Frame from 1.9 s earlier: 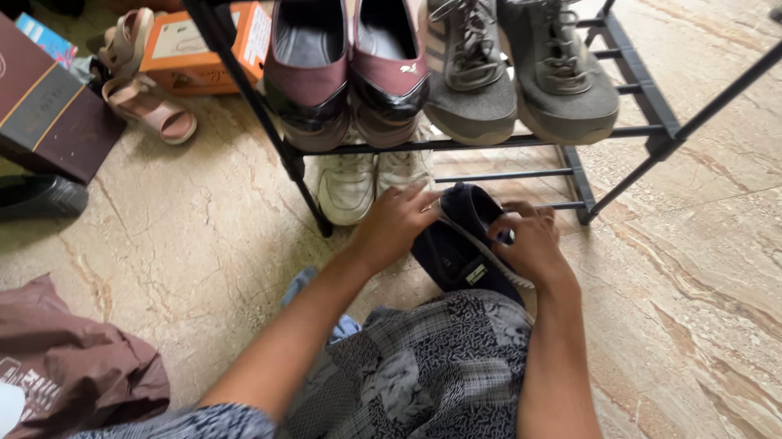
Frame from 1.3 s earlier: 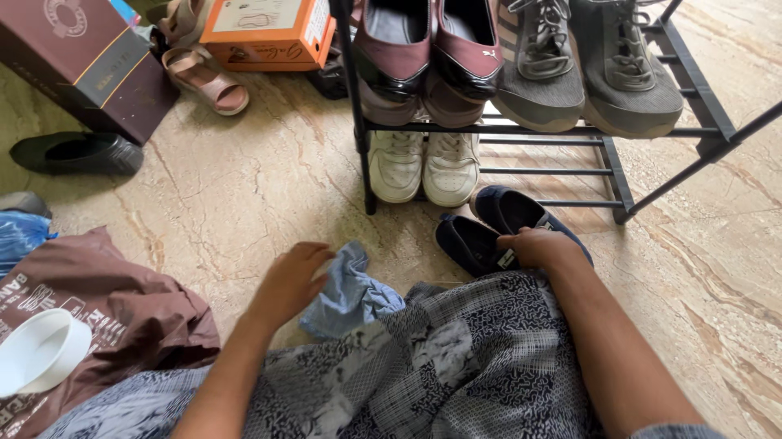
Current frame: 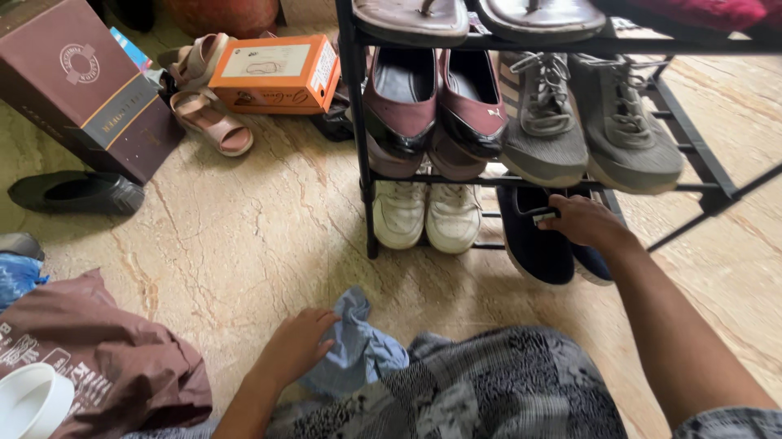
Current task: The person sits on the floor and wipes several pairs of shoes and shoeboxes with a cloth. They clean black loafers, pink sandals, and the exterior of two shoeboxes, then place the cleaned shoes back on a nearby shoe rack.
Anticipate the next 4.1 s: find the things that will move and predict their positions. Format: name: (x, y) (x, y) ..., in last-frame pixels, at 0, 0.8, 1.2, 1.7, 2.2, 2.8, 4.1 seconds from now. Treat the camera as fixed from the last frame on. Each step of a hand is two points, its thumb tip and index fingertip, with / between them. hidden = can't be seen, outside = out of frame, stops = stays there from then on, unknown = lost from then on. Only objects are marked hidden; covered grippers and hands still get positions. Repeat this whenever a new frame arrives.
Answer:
pair of navy slip-on shoes: (556, 232) (531, 222) (526, 209) stops
light blue cloth: (357, 348) (357, 348) (357, 348) (328, 351) (328, 316) (312, 308) (358, 293)
left hand: (331, 348)/(336, 320) (340, 341)/(346, 309) (328, 342)/(330, 311) (263, 338)/(259, 308) (235, 303)/(214, 281) (256, 315)/(234, 285) (226, 238)/(194, 228)
right hand: (541, 226)/(552, 211) (500, 215)/(504, 203) (419, 273)/(420, 264) (336, 363)/(322, 324) (348, 317)/(332, 293) (336, 316)/(315, 287) (372, 313)/(362, 293)

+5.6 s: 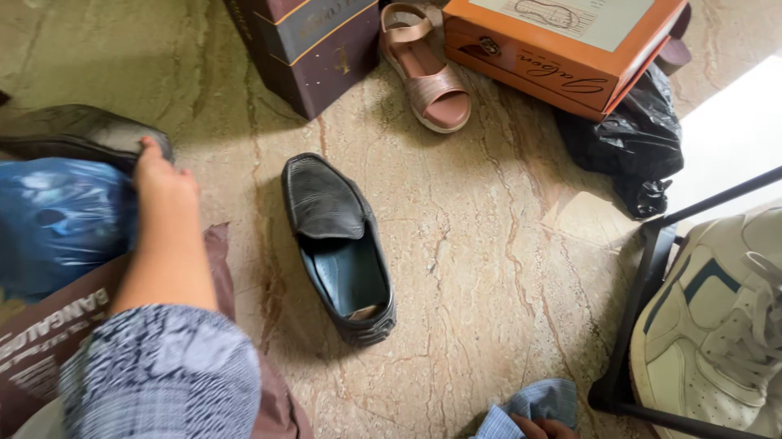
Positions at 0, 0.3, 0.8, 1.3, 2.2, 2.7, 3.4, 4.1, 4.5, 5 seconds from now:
light blue cloth: (532, 411) (539, 412) (515, 409) (534, 430) (469, 404) (479, 393) (483, 438) (414, 298) (397, 353) (436, 305)
black leather loafer: (340, 248) (340, 248) (340, 248) (424, 330) outside outside outside outside outside outside
black leather loafer: (83, 134) (93, 139) (280, 213) (321, 362) outside (398, 430) outside outside (390, 409) outside
left hand: (138, 134)/(154, 155) (140, 114)/(142, 134) (328, 275)/(311, 202) (451, 398)/(416, 371) (413, 436)/(417, 423) outside/(416, 431) (419, 438)/(418, 429) outside/(426, 431) (426, 435)/outside (422, 433)/(422, 428)
right hand: (520, 429)/(516, 406) (522, 428)/(520, 405) (515, 438)/(518, 403) (553, 426)/(561, 404) outside/(464, 418) (474, 435)/(468, 391) outside (400, 317)/(402, 272) (419, 389)/(386, 366) (422, 310)/(422, 279)

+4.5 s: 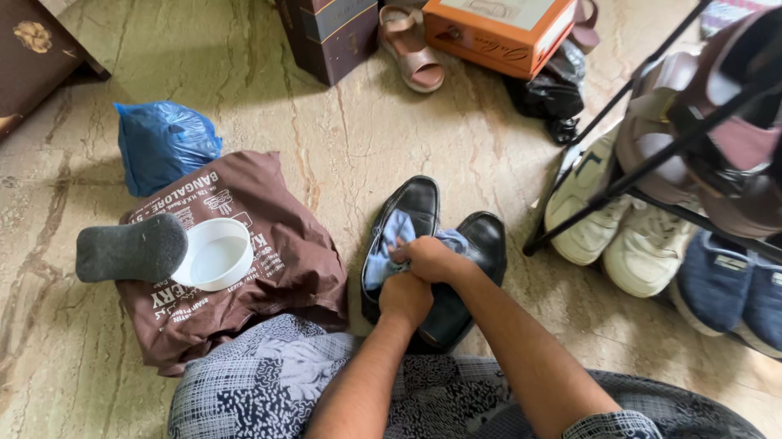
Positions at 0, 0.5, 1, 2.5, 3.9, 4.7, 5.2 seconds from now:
light blue cloth: (401, 244) (425, 206) (405, 239) (480, 264) (545, 263) (509, 240) (521, 280)
black leather loafer: (467, 278) (470, 283) (472, 280) (468, 293) (443, 238) (459, 320) (454, 321)
black leather loafer: (401, 238) (397, 260) (403, 245) (401, 245) (391, 219) (424, 249) (433, 245)
left hand: (425, 286)/(423, 294) (422, 281)/(422, 282) (426, 285)/(423, 294) (422, 279)/(419, 282) (420, 246)/(417, 242) (435, 285)/(433, 283) (429, 285)/(433, 284)
right hand: (418, 265)/(393, 257) (416, 210)/(415, 190) (415, 259)/(402, 249) (478, 282)/(463, 257) (560, 269)/(549, 238) (522, 261)/(521, 222) (531, 276)/(507, 249)

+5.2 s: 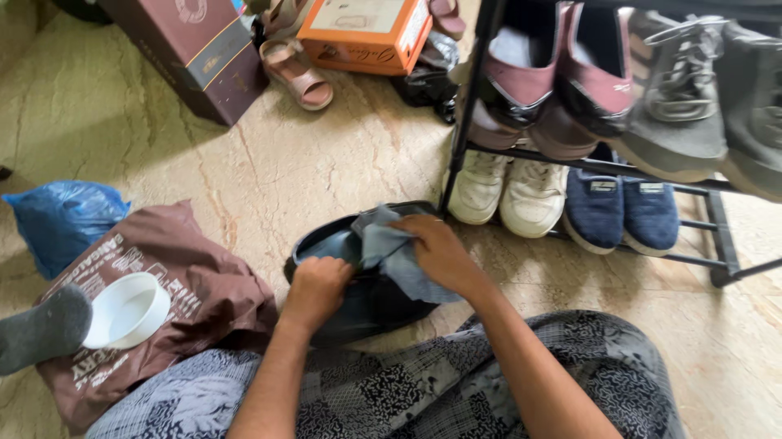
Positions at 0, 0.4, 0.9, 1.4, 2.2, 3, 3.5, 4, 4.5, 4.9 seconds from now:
light blue cloth: (397, 250) (465, 290) (468, 299) stops
black leather loafer: (376, 305) (343, 311) (337, 309) (336, 300) (326, 294) (305, 267) (311, 275) (311, 268) (311, 282) (311, 288)
black leather loafer: (348, 241) (357, 248) (365, 245) (372, 249) (361, 247) (366, 252) stops
left hand: (343, 279)/(346, 277) (321, 268)/(334, 264) (316, 263)/(334, 254) (327, 257)/(331, 244) (355, 269)/(341, 258) (363, 268)/(339, 247) (361, 275)/(341, 251) (363, 278)/(345, 250) stops
right hand: (418, 244)/(391, 227) (461, 262)/(458, 256) (392, 325)/(367, 286) (383, 322)/(356, 283) (387, 292)/(378, 265) outside outside unknown

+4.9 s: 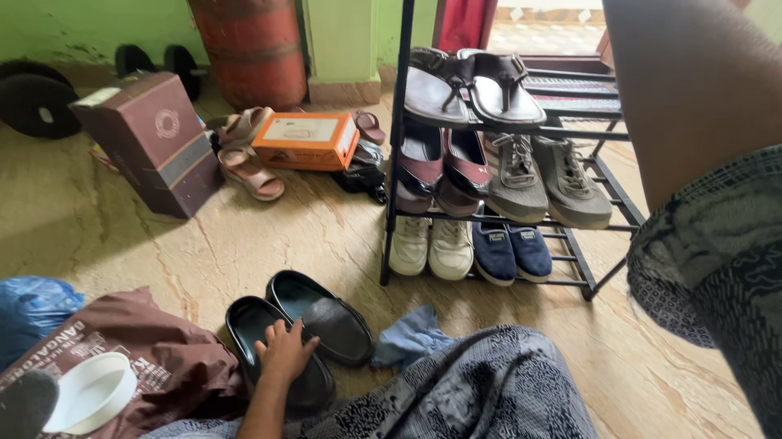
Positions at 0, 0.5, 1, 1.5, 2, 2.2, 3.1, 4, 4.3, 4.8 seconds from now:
black leather loafer: (271, 354) (273, 345) (263, 332) (266, 341) (291, 269) (353, 235) (543, 125) (540, 98) (447, 96) (447, 96)
black leather loafer: (320, 317) (320, 317) (320, 317) (321, 317) (381, 238) (460, 214) (680, 122) (638, 92) (660, 87) (660, 87)
left hand: (317, 343)/(298, 320) (317, 341)/(299, 316) (322, 330)/(300, 318) (325, 329)/(300, 316) (386, 271)/(350, 247) (467, 255)/(431, 219) (672, 115)/(633, 85) (626, 78)/(596, 52) (585, 108)/(574, 71) (312, 266)/(316, 252)
right hand: (469, 172)/(474, 150) (511, 20)/outside (410, 260)/(406, 253) (409, 315)/(408, 307) (414, 293)/(410, 252) (468, 267)/(462, 213) (693, 120)/(685, 91) (632, 84)/(625, 74) (704, 86)/(697, 87) (405, 287)/(403, 278)

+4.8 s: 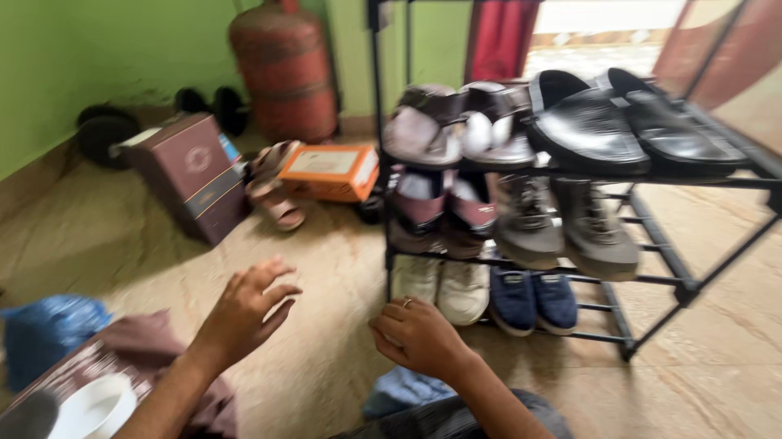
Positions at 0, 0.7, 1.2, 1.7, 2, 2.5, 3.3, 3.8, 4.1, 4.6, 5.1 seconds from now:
light blue cloth: (403, 393) (402, 396) (322, 367) (324, 343) (320, 336) (312, 318) (321, 315) (359, 355) (371, 330) (318, 360) (317, 366)
pink strappy sandal: (276, 205) (276, 205) (276, 205) (276, 205) (276, 205) (278, 197) (319, 289) (296, 339) (296, 349) (297, 350) (313, 355)
left hand: (290, 309)/(294, 294) (267, 390)/(255, 373) (288, 367)/(273, 341) (314, 329)/(315, 313) (304, 310)/(309, 310) (305, 228)/(287, 201) (335, 320)/(322, 303) (310, 380)/(301, 342) (286, 375)/(287, 350) (248, 369)/(247, 359) (267, 397)/(256, 376)
right hand: (381, 337)/(380, 327) (398, 409)/(392, 378) (335, 358)/(321, 336) (329, 345)/(321, 313) (333, 336)/(312, 307) (323, 328)/(307, 311) (338, 334)/(316, 309) (358, 355)/(339, 340) (380, 338)/(357, 320) (336, 376)/(305, 359) (331, 385)/(302, 359)

